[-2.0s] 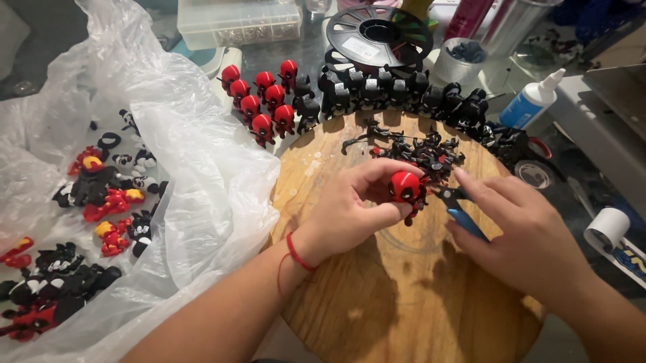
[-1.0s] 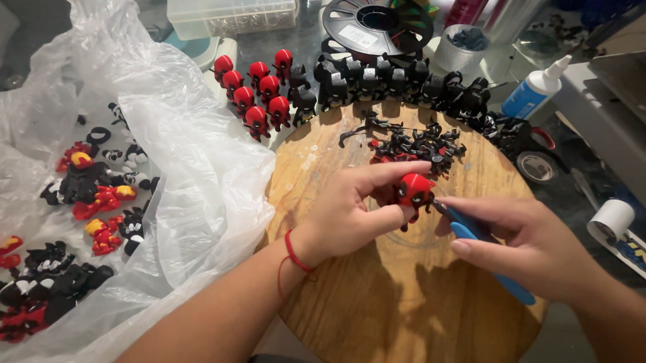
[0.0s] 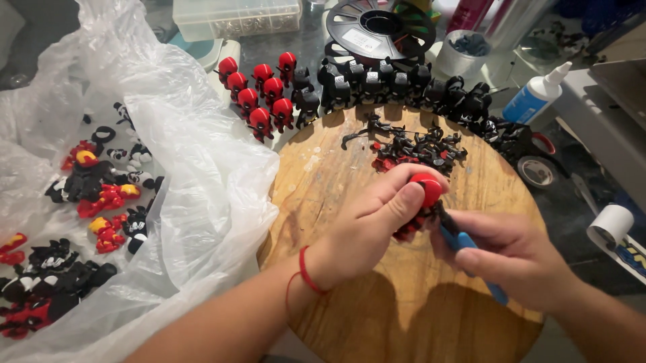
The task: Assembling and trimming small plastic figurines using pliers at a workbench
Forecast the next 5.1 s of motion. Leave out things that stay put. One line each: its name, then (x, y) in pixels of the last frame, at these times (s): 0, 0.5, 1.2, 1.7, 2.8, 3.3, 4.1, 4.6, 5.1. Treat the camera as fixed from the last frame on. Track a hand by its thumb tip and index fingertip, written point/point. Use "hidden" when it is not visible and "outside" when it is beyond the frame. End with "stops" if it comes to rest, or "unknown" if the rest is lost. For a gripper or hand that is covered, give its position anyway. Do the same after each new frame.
red and black Deadpool figurine: (420, 202) (429, 209) (390, 160) (416, 190) (421, 194) (411, 183) (432, 200) (435, 206) (434, 213)
blue-handled cutting pliers: (462, 242) (468, 236) (463, 235) (466, 243) (466, 242) (472, 236) (473, 233) (469, 241) (480, 251)
left hand: (421, 187)/(442, 191) (420, 185)/(453, 197) (391, 172)/(405, 149) (425, 199)/(432, 174) (434, 205)/(438, 178) (423, 193)/(421, 165) (435, 207)/(430, 176) (439, 216)/(433, 186) (435, 222)/(441, 190)
right hand: (460, 258)/(430, 222) (454, 251)/(462, 208) (452, 254)/(440, 203) (451, 265)/(437, 215) (450, 260)/(443, 211) (454, 257)/(447, 212) (455, 248)/(455, 202) (459, 246)/(439, 219) (483, 254)/(444, 242)

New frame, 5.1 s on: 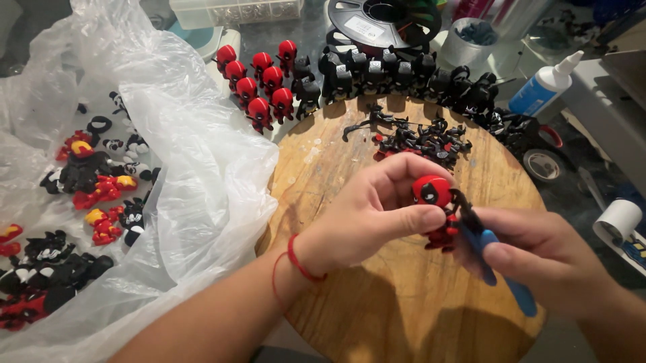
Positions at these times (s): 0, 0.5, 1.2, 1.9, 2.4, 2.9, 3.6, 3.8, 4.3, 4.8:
red and black Deadpool figurine: (437, 208) (419, 222) (412, 194) (415, 193) (421, 201) (423, 192) (425, 202) (422, 206) (439, 189) (369, 122)
blue-handled cutting pliers: (485, 247) (493, 237) (469, 234) (467, 235) (473, 250) (465, 232) (464, 236) (459, 237) (467, 224) (463, 204)
left hand: (438, 217)/(445, 184) (418, 234)/(434, 202) (416, 217)/(439, 172) (418, 216)/(440, 167) (419, 225)/(437, 183) (417, 200)/(445, 178) (426, 215)/(449, 179) (424, 216)/(447, 183) (426, 193)/(452, 172) (367, 132)/(383, 118)
right hand: (487, 250)/(447, 237) (501, 253)/(470, 210) (456, 254)/(435, 215) (456, 255)/(433, 219) (474, 258)/(437, 242) (467, 250)/(449, 212) (458, 249)/(435, 223) (456, 253)/(436, 232) (460, 244)/(451, 204) (453, 215)/(448, 184)

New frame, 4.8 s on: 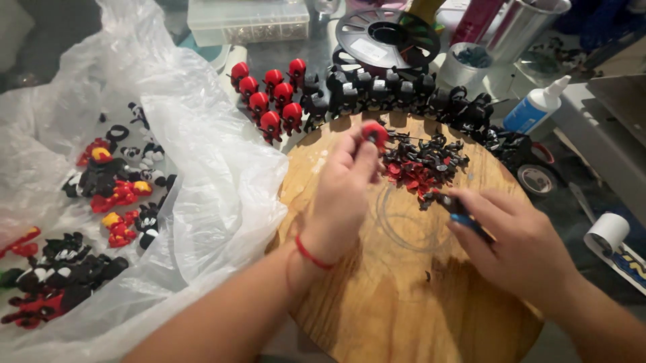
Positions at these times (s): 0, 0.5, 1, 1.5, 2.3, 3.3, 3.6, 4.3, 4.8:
red and black Deadpool figurine: (374, 137) (409, 170) (377, 148) (400, 158) (425, 181) (456, 205) (457, 207) (469, 213) (464, 208)
blue-handled cutting pliers: (462, 215) (458, 220) (467, 261) (477, 238) (461, 226) (443, 260) stops
left hand: (373, 146)/(387, 133) (406, 179)/(413, 157) (379, 155)/(385, 139) (396, 168)/(401, 146) (415, 188)/(425, 159) (439, 219)/(436, 192) (441, 220)/(438, 200) (447, 229)/(447, 223) (443, 220)/(437, 218)
right hand: (453, 226)/(448, 196) (446, 226)/(451, 185) (455, 228)/(435, 257) (461, 204)/(446, 230) (447, 243)/(432, 199) (466, 221)/(455, 203) (465, 221)/(453, 206) (459, 232)/(457, 212) (460, 230)/(456, 196)

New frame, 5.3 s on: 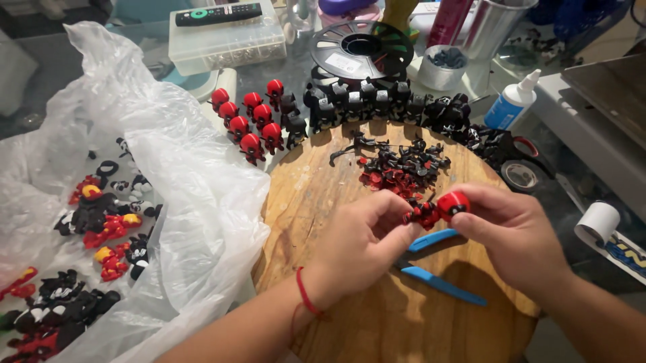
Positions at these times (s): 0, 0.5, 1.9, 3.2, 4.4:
red and black Deadpool figurine: (439, 209) (441, 206) (436, 209) (427, 174) (251, 87)
left hand: (417, 228)/(410, 228) (416, 228)/(412, 225) (416, 223)/(421, 216) (408, 218)/(402, 211) (387, 223)/(387, 217)
right hand: (454, 219)/(446, 205) (455, 217)/(448, 196) (443, 224)/(433, 211) (431, 185)/(418, 162) (245, 100)/(239, 85)

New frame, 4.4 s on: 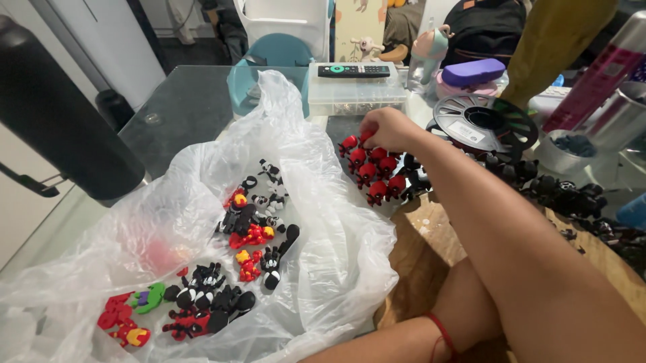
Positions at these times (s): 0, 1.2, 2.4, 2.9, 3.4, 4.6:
red and black Deadpool figurine: (189, 324) (189, 324) (189, 324) (189, 324) (193, 311) (509, 233)
white plastic bag of figurines: (227, 257) (227, 257) (204, 235) (210, 222) stops
left hand: (509, 300)/(508, 294) (528, 270)/(524, 259) (146, 183)/(122, 147) (153, 326)/(142, 307) (189, 325)/(180, 316) (495, 237)/(486, 223)
right hand: (362, 147)/(359, 133) (592, 303)/(586, 307) unknown

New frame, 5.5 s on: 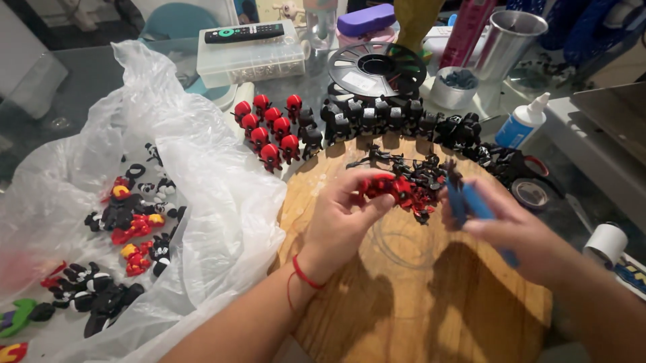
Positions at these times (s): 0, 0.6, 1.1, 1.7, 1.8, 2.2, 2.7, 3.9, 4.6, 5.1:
blue-handled cutting pliers: (467, 206) (448, 225) (450, 236) (447, 235) (447, 234) (450, 237) (451, 224) (449, 234) (449, 218) (458, 216)
red and black Deadpool figurine: (382, 189) (398, 205) (398, 210) (398, 206) (399, 205) (403, 211) (401, 204) (401, 214) (377, 217) (380, 205)
left hand: (393, 198)/(392, 180) (398, 210)/(407, 187) (400, 215)/(408, 181) (404, 218)/(406, 181) (406, 220)/(406, 180) (406, 226)/(411, 183) (406, 222)/(406, 177) (401, 209)/(412, 177) (386, 195)/(402, 183) (406, 221)/(407, 181)
right hand: (465, 232)/(443, 201) (435, 251)/(427, 210) (438, 259)/(427, 220) (437, 251)/(423, 227) (437, 249)/(424, 228) (439, 256)/(425, 229) (435, 240)/(428, 217) (433, 250)/(429, 225) (441, 233)/(443, 201) (444, 231)/(444, 200)

